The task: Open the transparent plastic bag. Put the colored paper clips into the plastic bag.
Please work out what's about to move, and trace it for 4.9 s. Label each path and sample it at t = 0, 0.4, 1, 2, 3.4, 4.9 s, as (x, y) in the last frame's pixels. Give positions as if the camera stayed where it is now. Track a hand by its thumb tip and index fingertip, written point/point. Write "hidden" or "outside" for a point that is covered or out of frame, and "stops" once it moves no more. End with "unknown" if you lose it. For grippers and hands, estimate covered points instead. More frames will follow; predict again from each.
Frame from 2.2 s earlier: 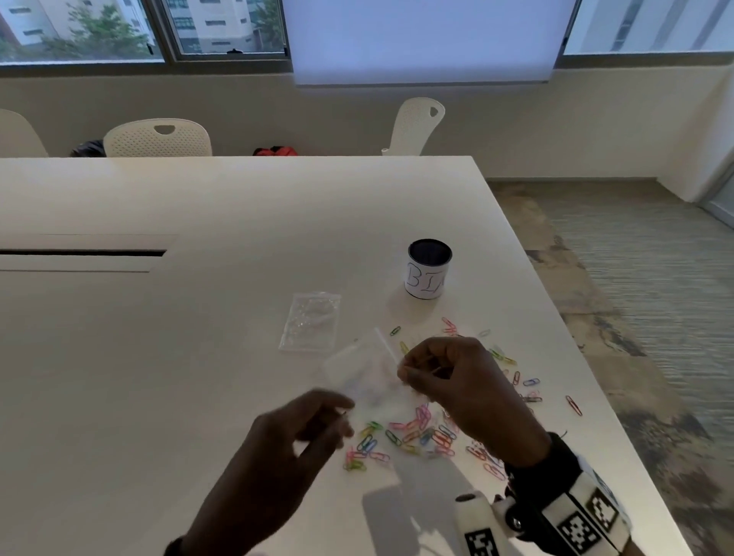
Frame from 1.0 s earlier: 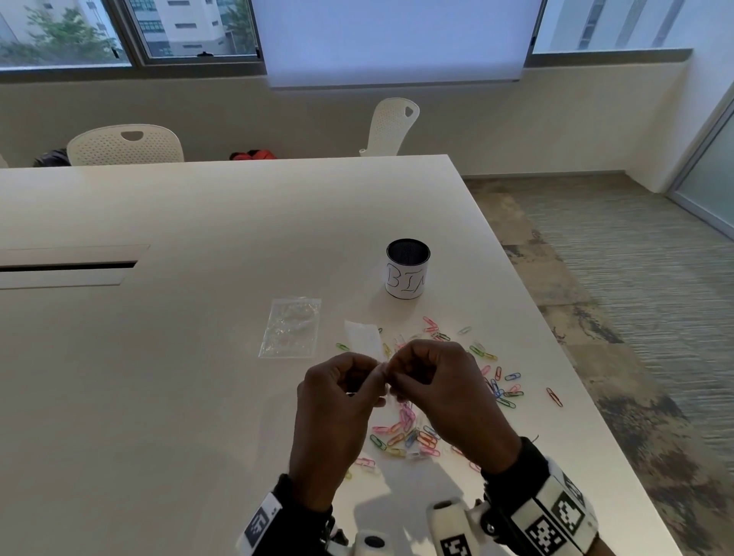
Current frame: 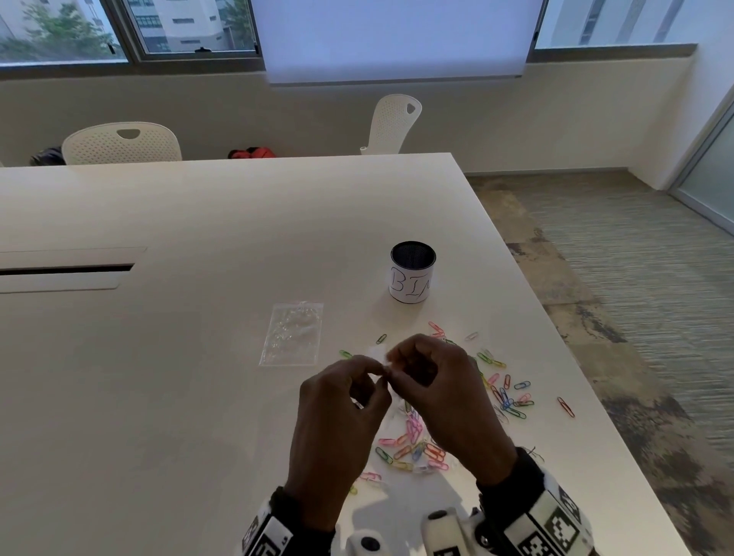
transparent plastic zip bag: (378, 361) (380, 376) (381, 356) (370, 386) (292, 393) (313, 402)
bunch of colored paper clips: (417, 441) (417, 441) (417, 441) (417, 441) (417, 441) (414, 425)
left hand: (391, 382)/(393, 372) (367, 368)/(359, 375) (374, 375)/(362, 372) (392, 426)/(367, 329) (304, 424)/(284, 365) (327, 430)/(305, 371)
right hand: (386, 369)/(386, 360) (395, 366)/(401, 363) (399, 375)/(412, 368) (379, 372)/(386, 351) (363, 349)/(334, 355) (390, 383)/(392, 379)

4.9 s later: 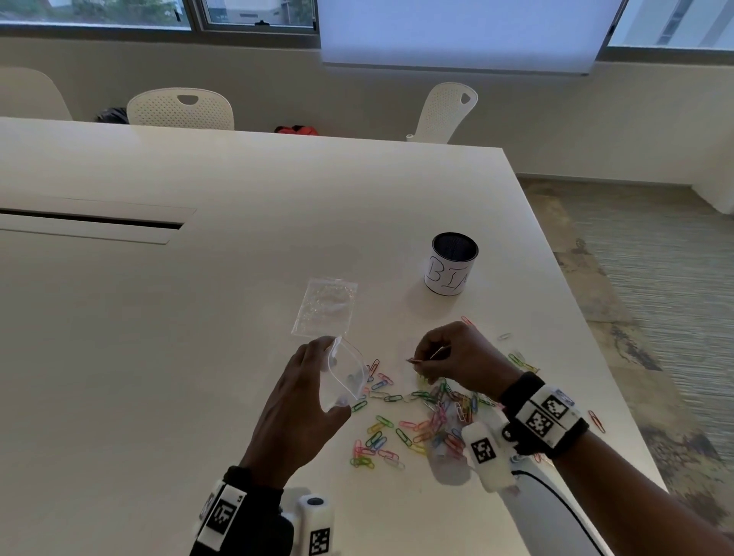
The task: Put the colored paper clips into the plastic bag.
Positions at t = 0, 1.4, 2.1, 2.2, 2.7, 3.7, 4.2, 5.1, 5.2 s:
transparent plastic zip bag: (343, 374) (323, 371) (334, 374) (338, 373) (343, 375) (350, 378) (309, 371) (358, 365) (363, 364)
bunch of colored paper clips: (439, 413) (454, 382) (433, 425) (432, 428) (433, 428) (429, 426) (469, 389) (456, 409) (456, 408)
left hand: (354, 403)/(339, 343) (330, 402)/(316, 346) (340, 402)/(327, 343) (344, 401)/(329, 342) (349, 402)/(338, 343) (357, 405)/(346, 348) (322, 400)/(303, 340) (365, 392)/(356, 334) (368, 392)/(361, 334)
right hand: (418, 368)/(421, 366) (354, 406)/(345, 364) (384, 407)/(364, 384) (387, 404)/(370, 389) (406, 387)/(403, 389) (368, 355)/(363, 345) (341, 395)/(343, 376) (476, 317)/(466, 308) (472, 318)/(462, 312)

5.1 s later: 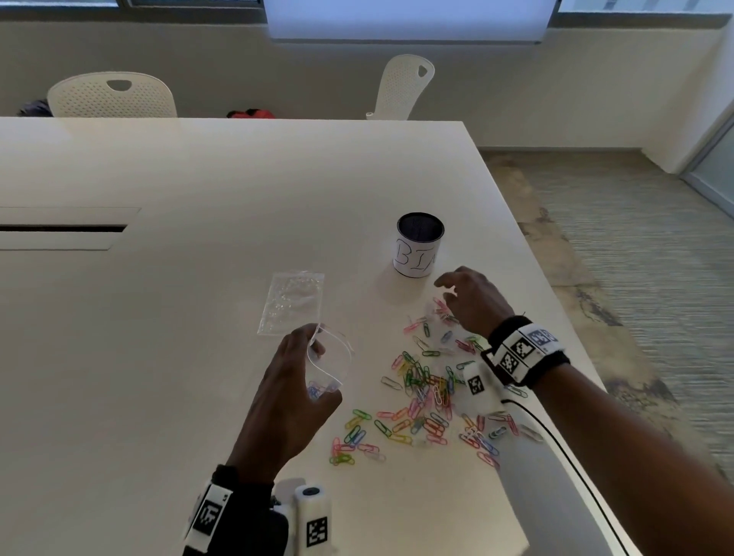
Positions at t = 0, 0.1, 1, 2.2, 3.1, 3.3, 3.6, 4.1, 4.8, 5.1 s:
transparent plastic zip bag: (328, 362) (334, 360) (344, 355) (345, 354) (338, 354) (342, 354) stops
bunch of colored paper clips: (430, 398) (432, 397) (420, 408) (419, 399) (426, 400) (427, 400) (427, 399) (426, 414) stops
left hand: (338, 389)/(323, 329) (341, 388)/(329, 329) (349, 381)/(341, 325) (358, 378)/(342, 322) (343, 383)/(334, 325) (346, 382)/(337, 325) stops
right hand: (446, 297)/(437, 289) (443, 298)/(433, 293) (404, 371)/(397, 346) (363, 344)/(362, 336) (410, 324)/(400, 322) (408, 327)/(394, 331) (421, 354)/(409, 355) (406, 381)/(401, 377) (425, 393)/(411, 375) (425, 379)/(423, 386)

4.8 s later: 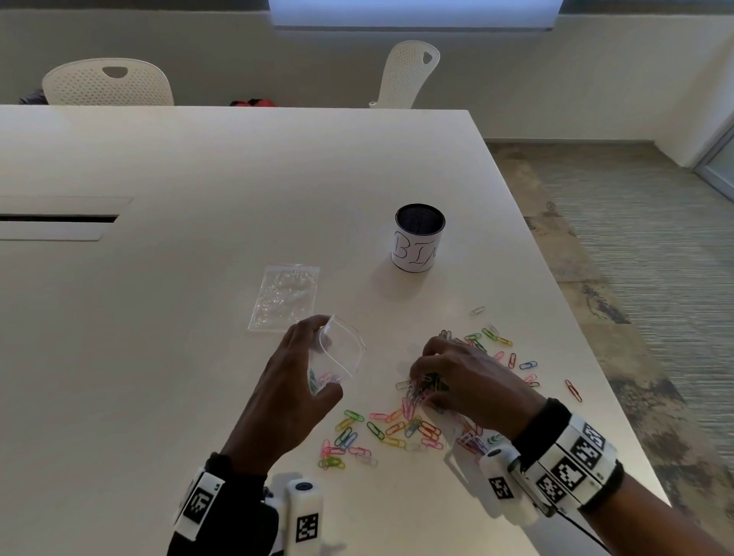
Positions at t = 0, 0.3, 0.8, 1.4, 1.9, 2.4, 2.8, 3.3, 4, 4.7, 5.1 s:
transparent plastic zip bag: (336, 354) (336, 356) (339, 356) (337, 358) (333, 356) (320, 356) (318, 359) (327, 357) (329, 355) (338, 357) (345, 358)
bunch of colored paper clips: (422, 410) (419, 413) (428, 409) (414, 419) (412, 415) (443, 396) (451, 389) (454, 390) (466, 369) (441, 408) (438, 406)
left hand: (338, 387)/(331, 323) (339, 386)/(332, 323) (341, 387)/(334, 323) (344, 385)/(335, 328) (339, 388)/(328, 326) (327, 386)/(314, 324) (325, 388)/(313, 325) (332, 388)/(320, 322) (329, 387)/(323, 323) (339, 385)/(334, 323) (347, 385)/(342, 324)
right hand: (421, 395)/(407, 375) (421, 380)/(419, 387) (435, 370)/(433, 364) (352, 335)/(345, 322) (358, 325)/(351, 313) (330, 468)/(315, 447) (364, 443)/(359, 437) (366, 466)/(353, 455) (393, 424)/(374, 403) (423, 373)/(417, 369) (398, 334)/(392, 320)

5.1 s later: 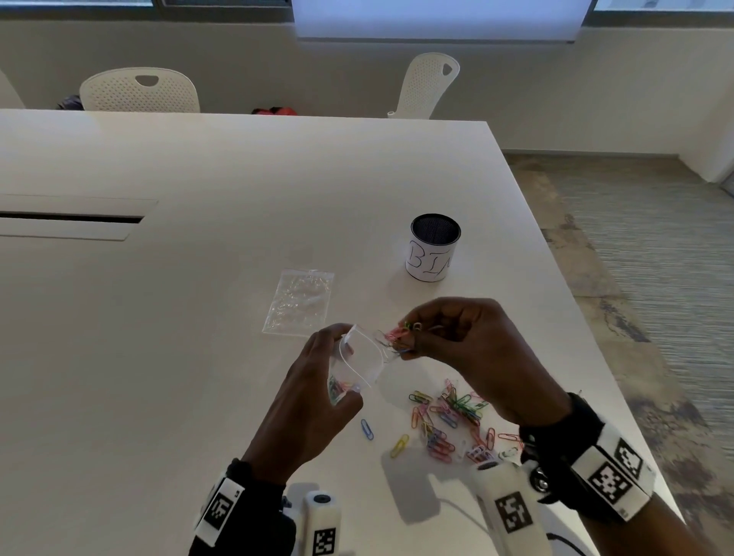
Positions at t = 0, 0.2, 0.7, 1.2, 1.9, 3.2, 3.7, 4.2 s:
transparent plastic zip bag: (357, 365) (354, 365) (349, 363) (344, 364) (350, 364) (369, 374) stops
bunch of colored paper clips: (450, 417) (444, 419) (449, 414) (473, 398) (451, 411) (464, 427) (447, 426) (443, 426)
left hand: (358, 392)/(355, 331) (361, 392)/(355, 333) (350, 394)/(348, 335) (348, 394)/(340, 330) (348, 394)/(347, 333) (368, 401)/(370, 343) stops
right hand: (411, 343)/(406, 328) (368, 343)/(363, 329) (378, 330)/(373, 321) (372, 458)/(351, 432) (440, 440)/(429, 374) (457, 389)/(456, 380) (392, 358)/(391, 347) (387, 349)/(380, 343)

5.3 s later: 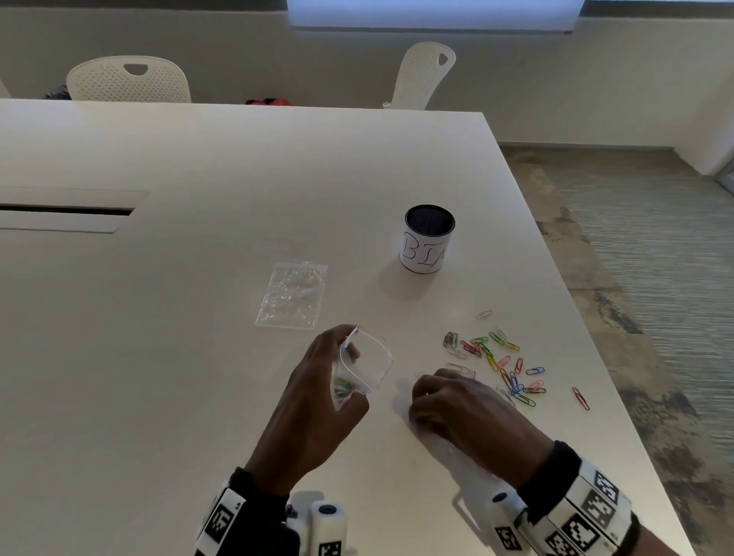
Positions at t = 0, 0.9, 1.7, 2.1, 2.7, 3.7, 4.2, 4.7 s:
bunch of colored paper clips: (495, 369) (469, 426) (467, 427) (476, 401) (479, 402) (473, 424) (472, 424) (474, 418)
right hand: (417, 421)/(405, 423) (396, 339)/(396, 323) (388, 338)/(376, 327) (484, 307)/(478, 300) (499, 332)/(478, 327) (457, 378)/(448, 362) (475, 360)/(472, 366) (453, 343)/(447, 332)

